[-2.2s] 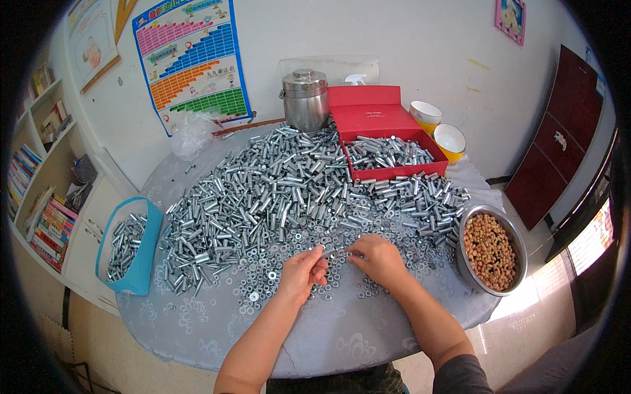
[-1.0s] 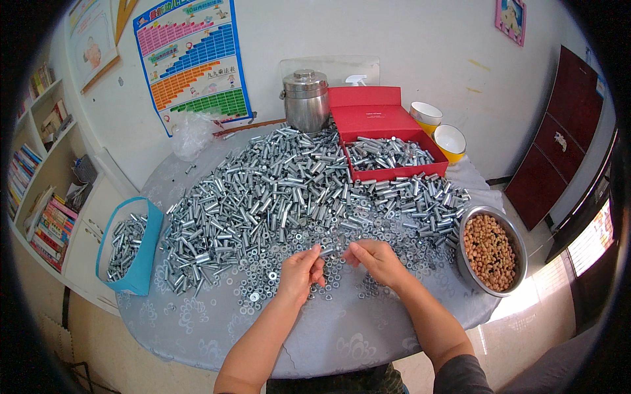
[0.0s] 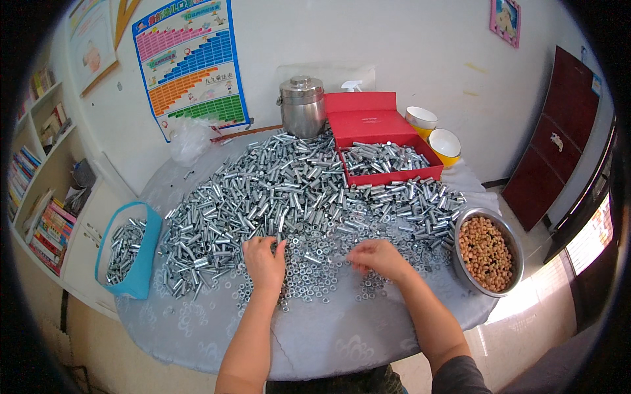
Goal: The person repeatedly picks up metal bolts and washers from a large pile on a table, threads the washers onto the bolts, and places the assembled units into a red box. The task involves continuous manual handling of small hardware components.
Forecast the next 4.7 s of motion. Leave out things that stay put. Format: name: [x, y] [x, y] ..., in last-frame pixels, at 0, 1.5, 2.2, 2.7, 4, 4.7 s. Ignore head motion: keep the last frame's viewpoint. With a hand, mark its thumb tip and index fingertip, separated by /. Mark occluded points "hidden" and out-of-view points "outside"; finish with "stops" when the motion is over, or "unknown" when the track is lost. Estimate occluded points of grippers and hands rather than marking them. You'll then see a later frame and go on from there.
silver metal sleeve: [312, 259] [328, 265] [349, 283] stops
silver bolt: hidden [321, 248] [303, 246] [317, 249] [321, 253] [322, 251]
silver metal sleeve: hidden hidden hidden hidden [376, 232] [357, 242]
left hand: [283, 244]/[275, 242] [319, 252]/[318, 246] [302, 246]/[302, 243] [312, 248]/[316, 245] [319, 255]/[317, 245] [315, 252]/[313, 250]
right hand: [354, 251]/[352, 251] [326, 277]/[337, 273] [379, 226]/[380, 217] [377, 227]/[380, 225] [377, 235]/[378, 229] [359, 242]/[366, 241]

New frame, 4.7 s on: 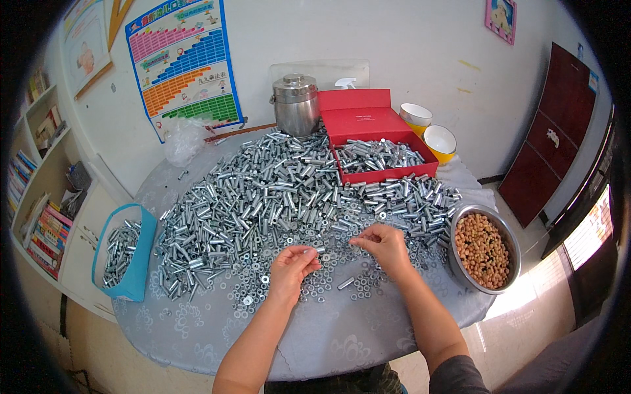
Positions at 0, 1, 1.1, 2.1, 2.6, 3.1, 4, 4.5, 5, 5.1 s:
silver metal sleeve: [353, 240] [343, 230] [342, 229] [322, 256] [319, 252] [322, 249] [324, 251] [329, 255] [322, 249] [321, 249]
left hand: [311, 251]/[309, 249] [328, 259]/[326, 242] [325, 258]/[324, 240] [308, 250]/[308, 250] [308, 250]/[308, 252] [312, 252]/[314, 251] [313, 253]/[316, 253] [317, 256]/[321, 257] [311, 251]/[316, 254] [310, 251]/[315, 253]
right hand: [355, 240]/[362, 240] [357, 240]/[350, 232] [359, 241]/[352, 234] [340, 255]/[339, 251] [336, 256]/[333, 248] [345, 246]/[343, 241] [347, 242]/[345, 241] [341, 249]/[337, 246] [354, 262]/[354, 253] [355, 262]/[355, 253]

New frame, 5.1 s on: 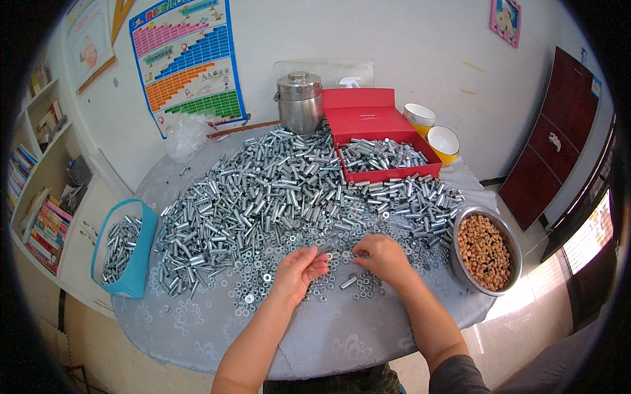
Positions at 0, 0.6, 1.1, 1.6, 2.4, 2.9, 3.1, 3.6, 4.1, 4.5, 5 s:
silver bolt: [323, 248] [331, 252] [332, 252] [326, 249] [337, 254] hidden hidden hidden hidden hidden hidden
silver metal sleeve: [323, 248] [330, 252] [331, 252] [325, 249] [337, 254] hidden hidden hidden hidden hidden hidden
small hex nut: [354, 256] [343, 249] [344, 249] [339, 247] hidden hidden hidden hidden hidden hidden hidden
silver bolt: hidden hidden hidden hidden hidden hidden [254, 243] [291, 239] [293, 243] [295, 247] [304, 252]
silver metal sleeve: hidden hidden hidden hidden hidden hidden hidden hidden hidden [413, 211] [379, 225]
left hand: [312, 250]/[317, 252] [316, 252]/[320, 255] [317, 252]/[320, 256] [311, 249]/[314, 253] [283, 243]/[281, 244] [254, 246]/[250, 249] [256, 243]/[253, 245] [293, 245]/[288, 237] [300, 249]/[294, 237] [302, 250]/[294, 250] [299, 247]/[297, 247]
right hand: [356, 262]/[357, 252] [346, 255]/[345, 244] [354, 239]/[348, 250] [351, 242]/[341, 246] [346, 255]/[346, 255] [374, 232]/[371, 224] [358, 279]/[355, 271] [368, 240]/[369, 236] [370, 238]/[370, 234] [412, 221]/[415, 213] [381, 232]/[384, 222]

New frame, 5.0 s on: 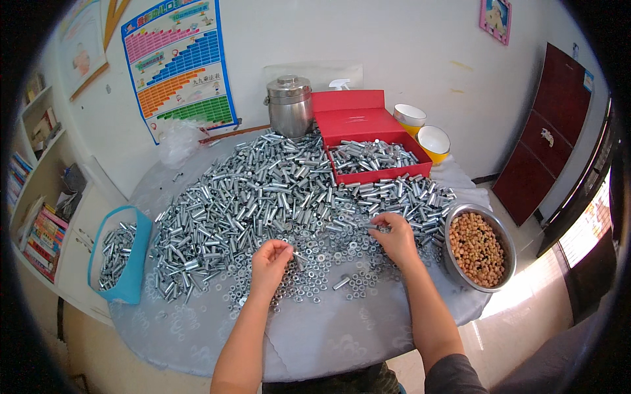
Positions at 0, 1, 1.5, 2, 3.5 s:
silver bolt: [297, 254] [296, 252] [296, 253] [310, 252] [308, 246]
silver metal sleeve: [371, 226] [341, 244] [339, 244] [327, 254] [311, 244]
right hand: [373, 232]/[376, 222] [345, 252]/[343, 241] [343, 253]/[342, 240] [339, 259]/[336, 250] [328, 261]/[330, 256]

